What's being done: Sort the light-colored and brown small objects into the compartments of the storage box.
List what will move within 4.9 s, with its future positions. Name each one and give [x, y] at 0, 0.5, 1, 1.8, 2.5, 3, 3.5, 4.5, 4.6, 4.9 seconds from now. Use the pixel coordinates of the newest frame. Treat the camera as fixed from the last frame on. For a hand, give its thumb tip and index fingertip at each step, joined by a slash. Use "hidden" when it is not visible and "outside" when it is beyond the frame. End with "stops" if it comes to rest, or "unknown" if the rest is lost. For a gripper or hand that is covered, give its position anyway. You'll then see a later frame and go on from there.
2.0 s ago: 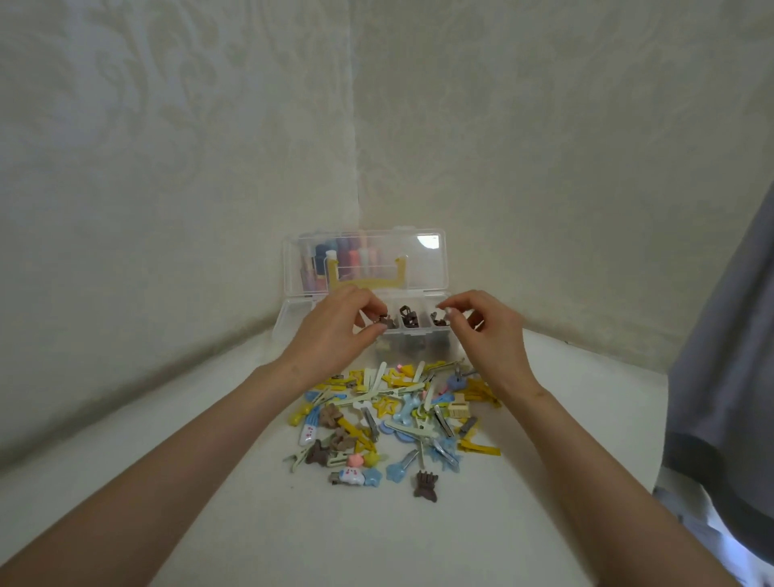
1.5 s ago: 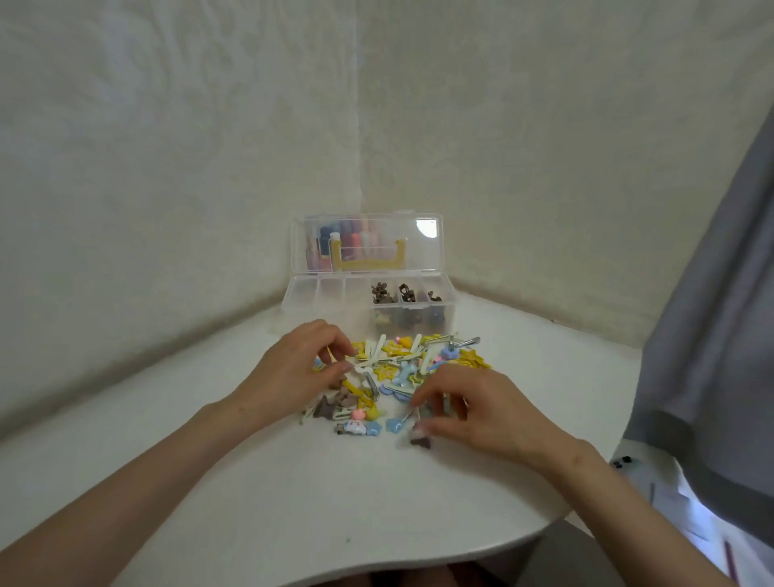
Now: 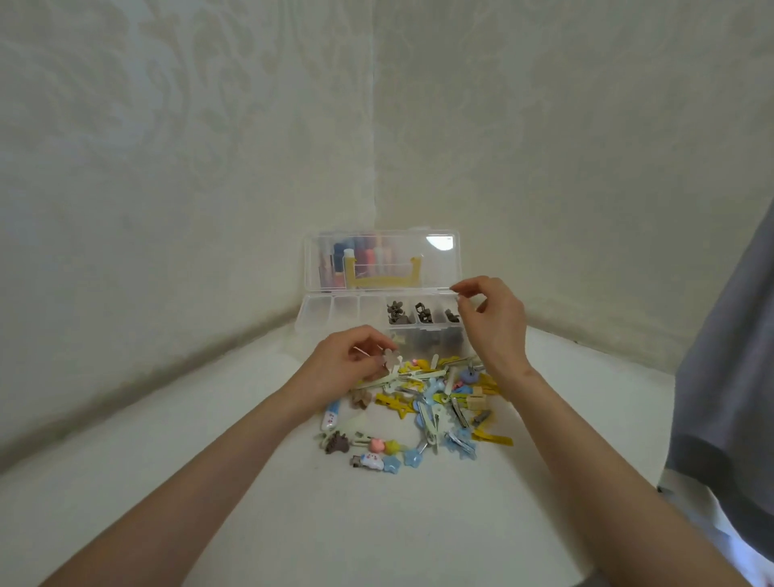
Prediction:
tan bear hair clip: [391, 361] [390, 343] [436, 315] [398, 313] [397, 317] [397, 317] [397, 317] [397, 317] [397, 317] hidden
tan bear hair clip: [360, 397] [360, 397] [358, 394] [369, 352] [417, 295] [399, 303] [401, 307] [406, 314] stops
dark brown flower hair clip: [336, 443] [336, 443] [336, 443] [336, 443] [336, 443] [336, 443] [336, 443] [370, 378] [380, 365] [404, 339]
left hand: [382, 359]/[397, 348] [387, 344]/[384, 329] [366, 402]/[363, 385] [375, 358]/[376, 349] [369, 336]/[369, 334] [365, 339]/[368, 337] [361, 351]/[361, 345] [373, 378]/[374, 372] [380, 367]/[382, 362] [404, 329]/[410, 326]
right hand: [463, 297]/[453, 287] [393, 352]/[382, 326] [430, 318]/[436, 303] [405, 302]/[388, 300] [421, 303]/[408, 292] [398, 299]/[393, 298] [407, 295]/[401, 296] [406, 298]/[407, 299] [416, 289]/[413, 291] [441, 314]/[430, 311]

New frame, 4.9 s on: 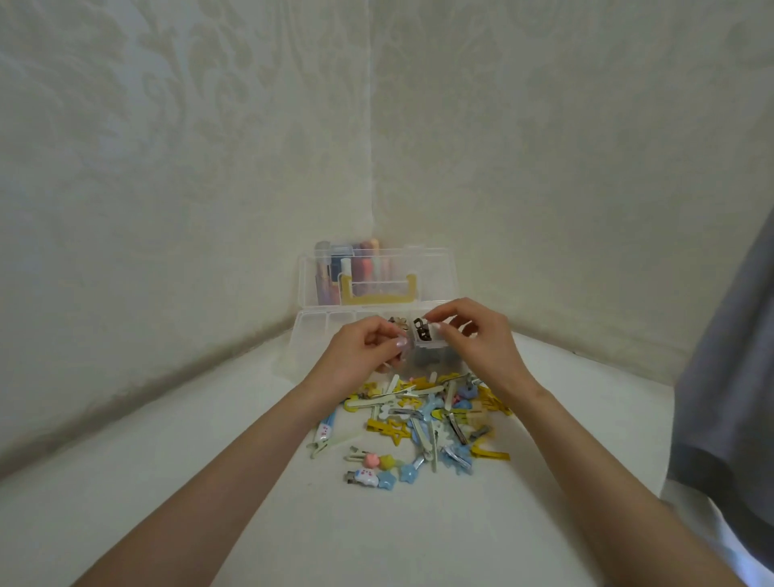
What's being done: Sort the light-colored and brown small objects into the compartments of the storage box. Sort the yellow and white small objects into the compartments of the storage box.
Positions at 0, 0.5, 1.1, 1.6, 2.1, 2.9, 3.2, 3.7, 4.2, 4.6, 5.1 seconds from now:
dark brown flower hair clip: [400, 351] [417, 344] [454, 328] stops
cream square biscuit hair clip: [475, 414] [475, 414] [475, 414] [447, 367] [419, 319] [433, 327] stops
pale hair clip with yellow ornament: hidden hidden hidden hidden hidden hidden hidden hidden [365, 393] [363, 384] [368, 359]
left hand: [401, 340]/[406, 338] [407, 334]/[414, 334] [393, 324]/[403, 322] [493, 419]/[487, 393] [421, 326]/[419, 307] [378, 333]/[394, 327] [365, 348]/[380, 342] [338, 340]/[348, 337] [376, 394]/[377, 378] [362, 389]/[377, 378] [371, 369]/[378, 331]
right hand: [438, 326]/[426, 322] [419, 349]/[422, 339] [463, 320]/[465, 308] [488, 325]/[478, 321] [492, 326]/[479, 321] [483, 324]/[470, 321] [471, 326]/[465, 325] [471, 327]/[470, 328] [473, 326]/[467, 325] [453, 331]/[445, 331] [403, 395]/[393, 383]

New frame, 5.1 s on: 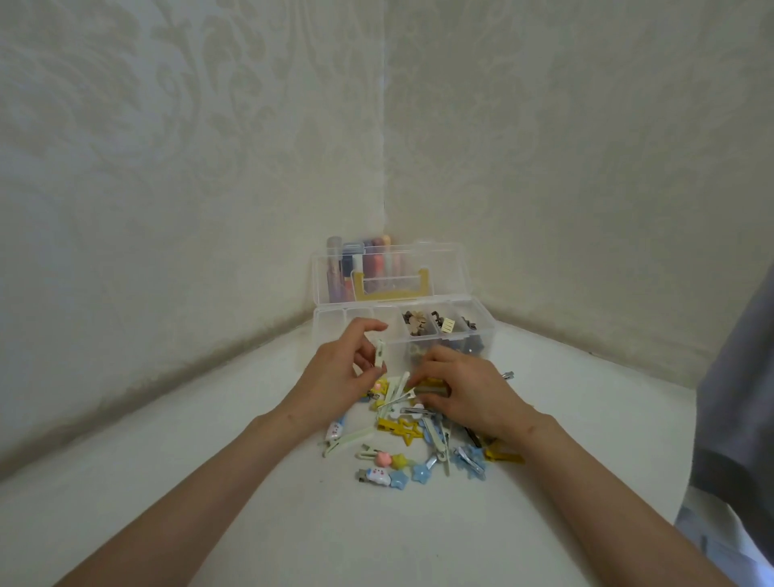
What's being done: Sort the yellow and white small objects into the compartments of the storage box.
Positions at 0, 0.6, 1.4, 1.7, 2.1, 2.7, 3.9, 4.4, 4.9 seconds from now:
pale hair clip with yellow ornament: [380, 356] [393, 324] hidden hidden hidden hidden hidden hidden hidden
pale hair clip with yellow tip: [400, 398] [410, 364] [432, 327] [408, 298] [381, 320] hidden hidden hidden hidden
pale green hair clip: hidden hidden hidden hidden [451, 391] [452, 385] [417, 313] [385, 336] hidden
left hand: [383, 367]/[390, 328] [392, 300]/[391, 297] [418, 327]/[425, 318] [397, 299]/[396, 295] [389, 319]/[379, 316] [393, 322]/[385, 320] [397, 303]/[400, 309] [376, 286]/[378, 280] [383, 312]/[389, 309]
right hand: [414, 393]/[405, 381] [429, 372]/[434, 374] [455, 336]/[459, 337] [447, 344]/[448, 326] [441, 388]/[440, 383] [450, 380]/[460, 379] [444, 355]/[446, 349] [435, 368]/[447, 367] [445, 372]/[445, 371]

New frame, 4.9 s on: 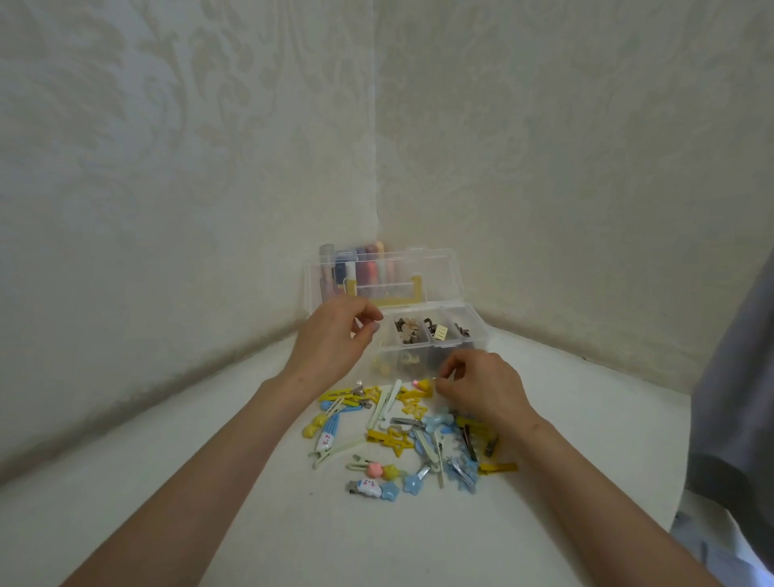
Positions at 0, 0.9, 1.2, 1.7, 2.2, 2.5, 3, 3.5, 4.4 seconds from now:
pale green hair clip: [438, 387] [418, 328] [373, 306] [369, 319] hidden hidden hidden hidden hidden
hair clip with pink and yellow beads: hidden hidden hidden hidden [458, 368] [447, 362] [411, 324] [376, 308] hidden
pale hair clip with yellow decoration: hidden hidden hidden hidden hidden hidden [449, 383] [449, 383] [446, 351]
left hand: [375, 320]/[380, 317] [400, 329]/[403, 340] [361, 306]/[352, 321] [366, 317]/[346, 330] [385, 321]/[379, 331] [444, 363]/[445, 357] [410, 326]/[395, 334] [364, 293]/[363, 301] [430, 350]/[433, 345]
right hand: [438, 380]/[438, 379] [443, 346]/[440, 329] [454, 361]/[451, 361] [453, 399]/[461, 390] [461, 370]/[453, 364] [458, 368]/[458, 363] [490, 373]/[478, 362] [473, 388]/[471, 380] [463, 365]/[457, 360]

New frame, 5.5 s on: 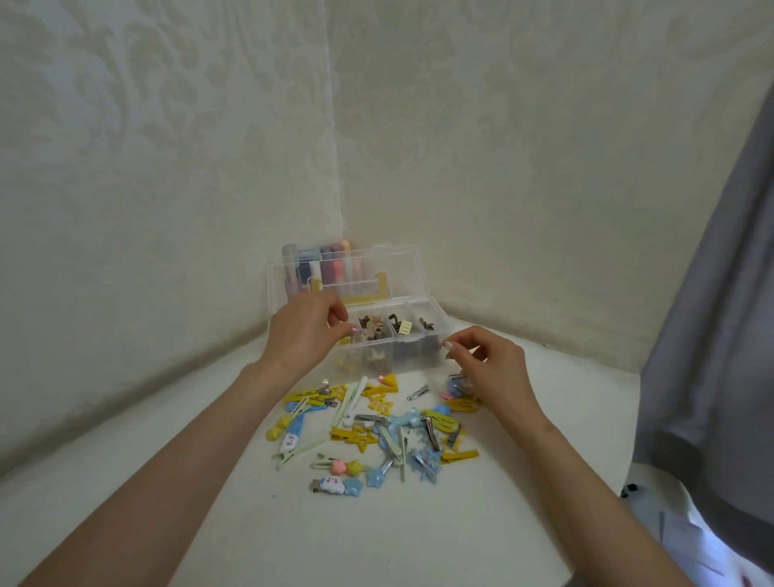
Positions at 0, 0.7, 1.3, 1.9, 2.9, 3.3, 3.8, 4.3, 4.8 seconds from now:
yellow hair clip: [462, 404] [435, 379] [417, 372] [308, 324] hidden hidden hidden hidden hidden
yellow-green teardrop snap clip: [441, 421] [441, 421] [441, 421] [435, 419] [428, 367] [387, 328] [315, 328] hidden hidden
blue snap clip: hidden hidden hidden hidden [425, 407] [425, 407] [416, 399] [413, 376] [418, 367]
left hand: [360, 323]/[343, 317] [398, 366]/[396, 366] [410, 370]/[409, 375] [304, 312]/[312, 311] [421, 381]/[419, 379] [370, 326]/[371, 331] [304, 309]/[302, 314] [347, 317]/[350, 318] [409, 363]/[404, 370]
right hand: [450, 344]/[445, 349] [433, 385]/[445, 386] [433, 376]/[435, 373] [428, 418]/[420, 409] [433, 367]/[437, 366] [424, 391]/[432, 388] [426, 385]/[436, 384] [429, 370]/[436, 363] [431, 364]/[435, 362]

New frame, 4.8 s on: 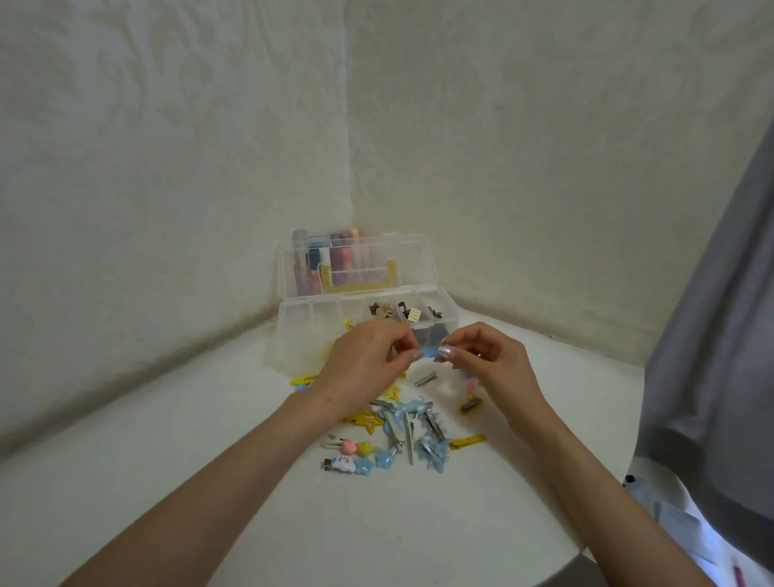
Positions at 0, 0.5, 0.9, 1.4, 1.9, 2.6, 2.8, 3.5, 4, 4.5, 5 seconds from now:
blue snap clip: [429, 352] [320, 293] [323, 306] [334, 348] hidden hidden hidden hidden hidden hidden hidden
yellow star hair clip: hidden hidden hidden [463, 392] [442, 388] [427, 371] [422, 362] [321, 307] [327, 321] stops
lavender and pink hair clip: hidden [468, 370] [431, 382] [402, 383] [402, 383] [402, 383] [402, 383] [402, 383] [402, 383] [402, 383] hidden
left hand: [420, 349]/[415, 355] [302, 292]/[302, 296] [306, 299]/[305, 302] [329, 305]/[328, 309] [368, 317]/[369, 319] [416, 362]/[414, 366] [411, 351]/[404, 360] [315, 286]/[321, 281] [322, 294]/[327, 292] [387, 399]/[385, 385] [380, 388]/[382, 379]
right hand: [442, 350]/[446, 348] [478, 358]/[475, 352] [437, 376]/[427, 365] [476, 351]/[463, 349] [446, 386]/[449, 383] [436, 366]/[433, 373] [436, 357]/[433, 366] [439, 360]/[436, 369] [434, 372]/[431, 373] [406, 400]/[402, 389] [382, 438]/[385, 418]

